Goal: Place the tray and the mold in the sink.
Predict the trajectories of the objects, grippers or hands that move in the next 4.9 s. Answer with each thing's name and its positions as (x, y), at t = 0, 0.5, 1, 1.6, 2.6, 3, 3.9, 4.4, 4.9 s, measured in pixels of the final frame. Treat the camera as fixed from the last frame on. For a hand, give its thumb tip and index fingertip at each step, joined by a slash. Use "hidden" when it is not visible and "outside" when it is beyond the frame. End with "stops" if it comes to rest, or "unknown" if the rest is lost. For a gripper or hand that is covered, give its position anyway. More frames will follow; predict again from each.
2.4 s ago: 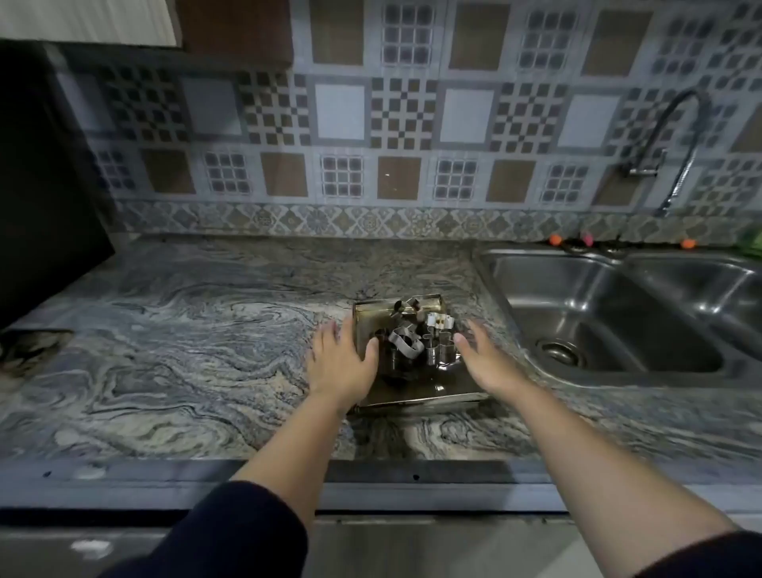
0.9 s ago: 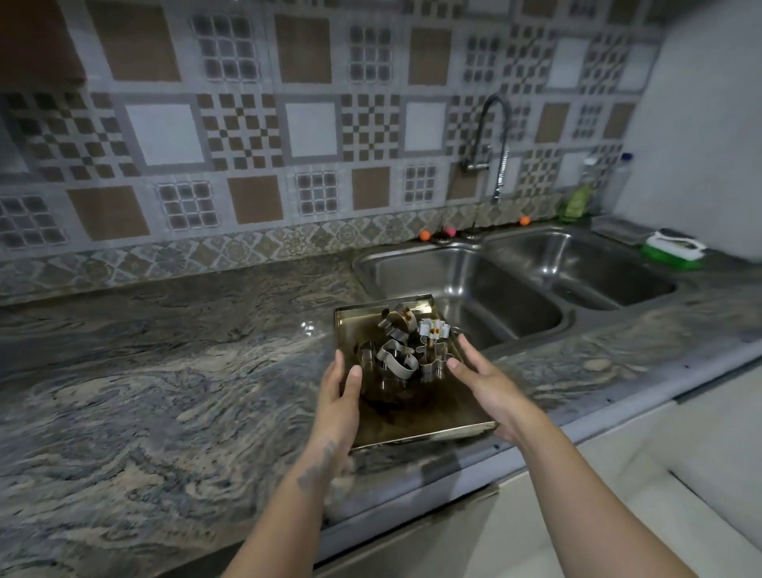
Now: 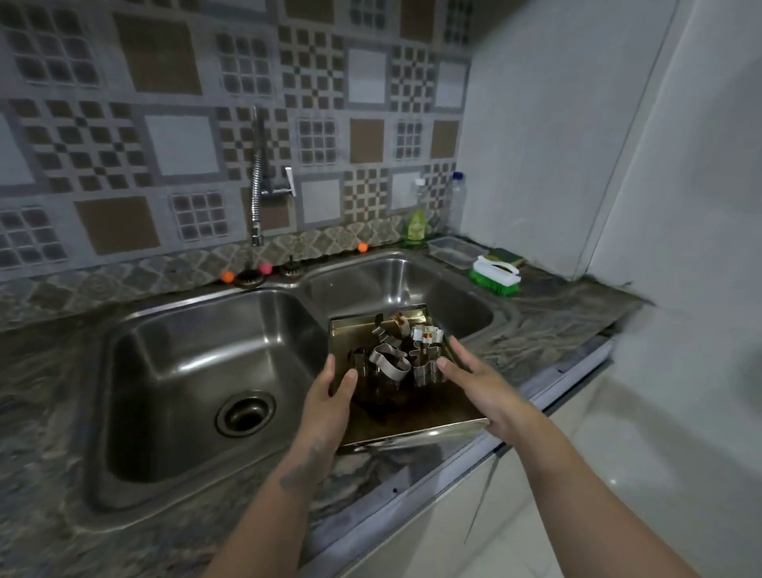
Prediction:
stained metal baking tray: (402, 384) (411, 327) (390, 340) (382, 373) (394, 393) (394, 393) (394, 393) (394, 393) (386, 386)
bunch of metal cookie molds: (401, 352) (419, 264) (432, 254) (428, 272) (415, 284) (415, 282) (408, 267) (413, 267) (420, 263)
left hand: (352, 369)/(333, 349) (377, 305)/(363, 297) (381, 314)/(365, 314) (391, 344)/(370, 341) (403, 362)/(382, 345) (404, 358)/(385, 343) (396, 314)/(384, 304) (388, 325)/(372, 310) (371, 360)/(353, 342)
right hand: (436, 354)/(447, 330) (438, 289)/(444, 278) (417, 298)/(418, 293) (408, 331)/(408, 319) (413, 344)/(382, 329) (405, 344)/(383, 335) (400, 323)/(392, 310) (405, 320)/(395, 302) (417, 331)/(415, 334)

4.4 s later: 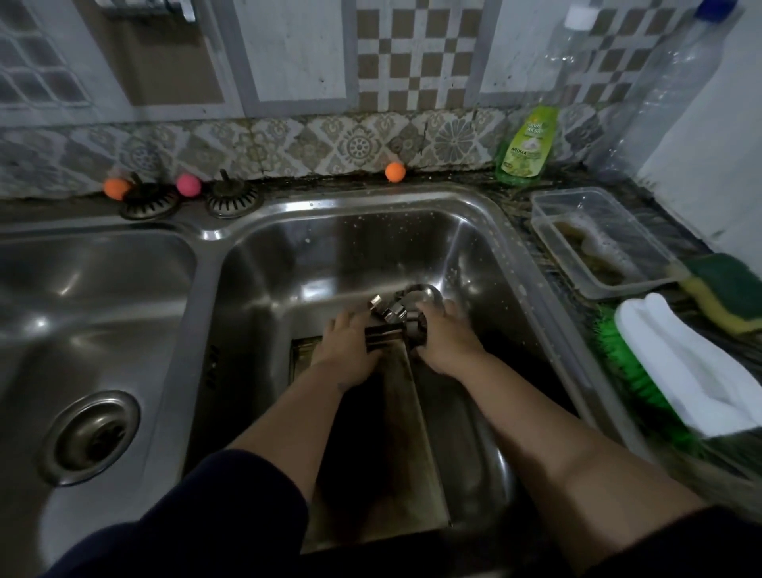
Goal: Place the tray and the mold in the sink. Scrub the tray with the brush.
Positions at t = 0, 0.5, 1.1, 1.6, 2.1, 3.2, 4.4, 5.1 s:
stained metal baking tray: (367, 435) (364, 421) (371, 415) (378, 393) (398, 367) (412, 325) (369, 282) (384, 296)
white scrub brush with green bristles: (683, 369) (683, 369) (683, 369) (683, 369) (683, 369) (593, 241) (365, 383) (376, 296)
left hand: (380, 350)/(367, 305) (310, 419)/(303, 363) (323, 415)/(304, 366) (330, 395)/(303, 353) (339, 355)/(343, 302) (351, 305)/(342, 249) (295, 267)/(272, 219) (317, 291)/(295, 223)
right hand: (417, 349)/(418, 301) (423, 389)/(421, 389) (424, 363)/(418, 338) (432, 344)/(428, 315) (503, 332)/(493, 306) (586, 240)/(600, 194) (384, 415)/(336, 342) (387, 331)/(348, 251)

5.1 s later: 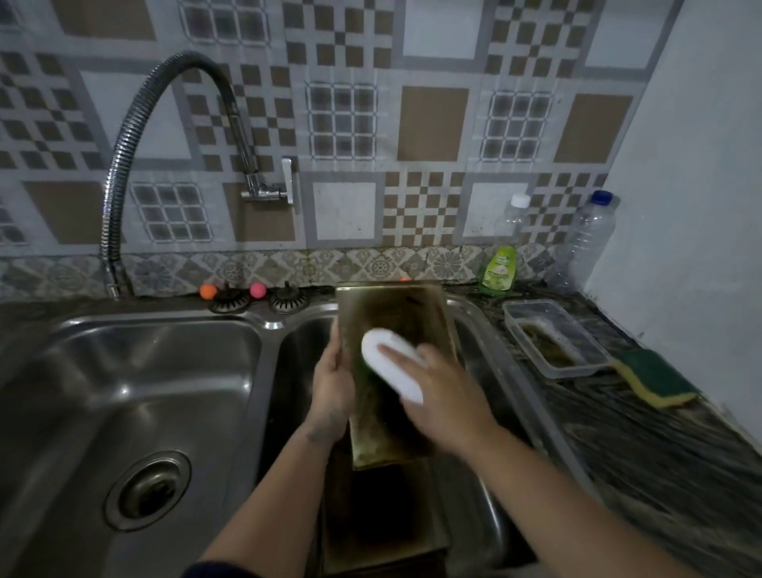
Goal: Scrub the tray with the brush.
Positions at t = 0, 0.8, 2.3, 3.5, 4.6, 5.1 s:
stained metal baking tray: (396, 374) (412, 372) (399, 390) (357, 333) (379, 271) (249, 369)
white scrub brush with green bristles: (395, 366) (448, 306) (475, 342) (370, 381) (416, 257) (316, 274)
left hand: (354, 363)/(343, 318) (366, 350)/(360, 308) (359, 379)/(341, 335) (325, 333)/(293, 293) (365, 336)/(363, 269) (218, 354)/(197, 322)
right hand: (402, 391)/(380, 336) (441, 328)/(447, 277) (449, 311)/(462, 291) (361, 409)/(368, 347) (376, 243)/(430, 223) (280, 272)/(318, 249)

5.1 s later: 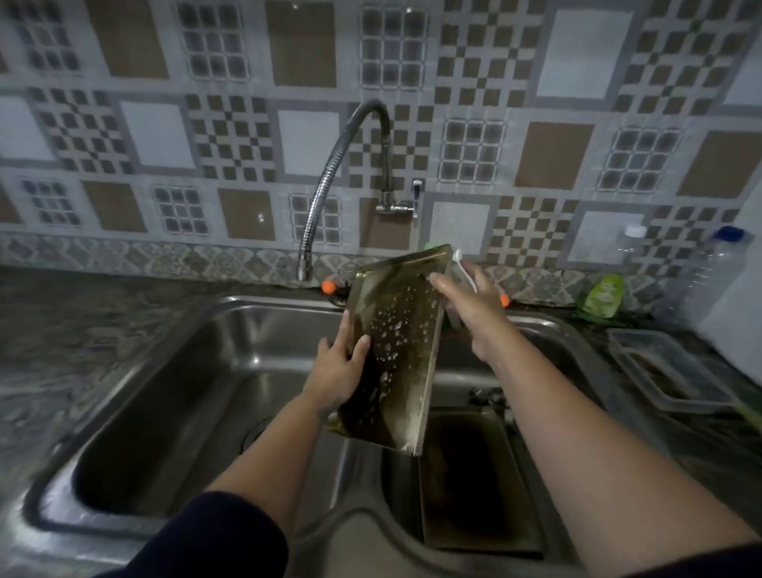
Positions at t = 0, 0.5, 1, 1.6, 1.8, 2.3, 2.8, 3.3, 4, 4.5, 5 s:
stained metal baking tray: (393, 349) (297, 400) (290, 442) stops
stained metal baking tray: (473, 479) (473, 479) (473, 479) (473, 479) (473, 479) (471, 477) (471, 479) (473, 480) (468, 467) (467, 402) (479, 367)
white scrub brush with green bristles: (460, 277) (364, 363) (360, 362) (387, 368) (444, 378) (594, 355) (654, 357) (649, 356) (523, 379) (473, 417) (478, 327)
left hand: (366, 334)/(346, 307) (279, 391)/(255, 369) (279, 432)/(254, 408) (328, 376)/(327, 362) (391, 370)/(396, 354) (429, 463)/(417, 458) (428, 469)/(419, 467) (424, 470)/(419, 466) (435, 445)/(411, 442) (428, 392)/(420, 359) (439, 360)/(433, 322)
right hand: (433, 272)/(456, 257) (357, 365)/(371, 332) (354, 371)/(366, 337) (382, 379)/(395, 338) (437, 389)/(450, 347) (586, 365)/(598, 330) (648, 352)/(651, 343) (646, 367)/(655, 336) (522, 394)/(527, 355) (470, 438)/(474, 390) (473, 342)/(484, 301)

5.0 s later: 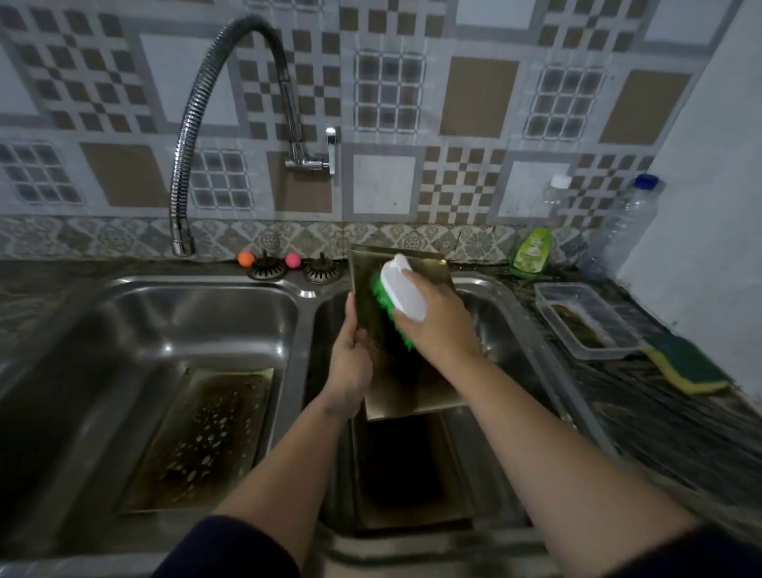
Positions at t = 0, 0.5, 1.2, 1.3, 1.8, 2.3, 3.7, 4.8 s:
stained metal baking tray: (405, 336) (434, 332) (441, 304) (434, 277) (428, 329) (410, 358) (425, 294) (312, 277)
white scrub brush with green bristles: (400, 294) (454, 276) (453, 267) (453, 264) (489, 292) (498, 318) (467, 263) (372, 254)
left hand: (360, 334)/(352, 293) (388, 332)/(384, 285) (425, 316)/(407, 274) (439, 320)/(420, 273) (391, 320)/(382, 292) (366, 346)/(353, 311) (386, 284)/(367, 251) (291, 294)/(272, 253)
right hand: (395, 311)/(406, 266) (448, 290)/(464, 249) (444, 255)/(471, 233) (431, 251)/(468, 242) (457, 275)/(479, 253) (475, 312)/(510, 299) (457, 274)/(465, 235) (340, 210)/(360, 209)

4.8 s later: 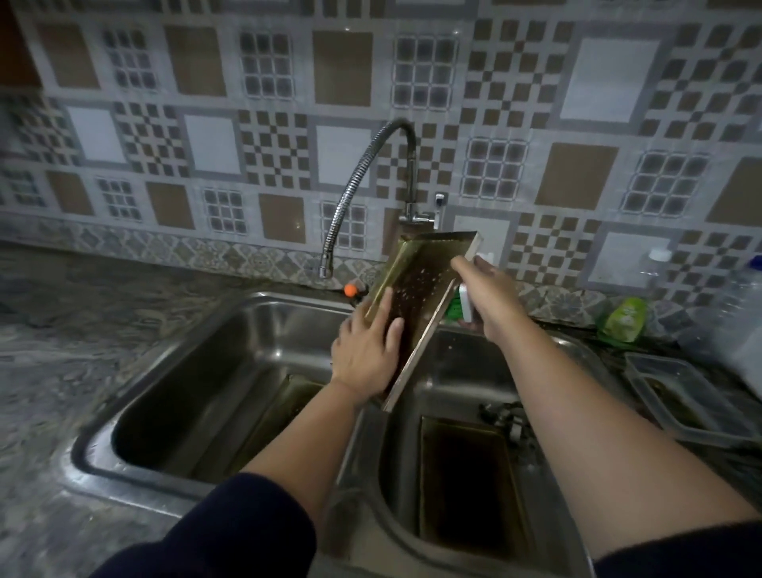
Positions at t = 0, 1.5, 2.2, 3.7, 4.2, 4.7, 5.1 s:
stained metal baking tray: (417, 307) (300, 430) (294, 428) stops
white scrub brush with green bristles: (468, 296) (376, 360) (454, 400) (500, 476) (496, 476) (498, 468) (499, 462)
left hand: (400, 318)/(388, 285) (281, 426)/(268, 401) (415, 386)/(424, 377) (457, 500)/(433, 444) (431, 507)/(432, 510) (437, 486)/(432, 492) (439, 478)/(444, 458)
right hand: (449, 258)/(462, 259) (369, 373)/(378, 342) (449, 409)/(454, 378) (503, 493)/(495, 466) (503, 493)/(489, 463) (495, 491)/(495, 460) (497, 480)/(493, 453)

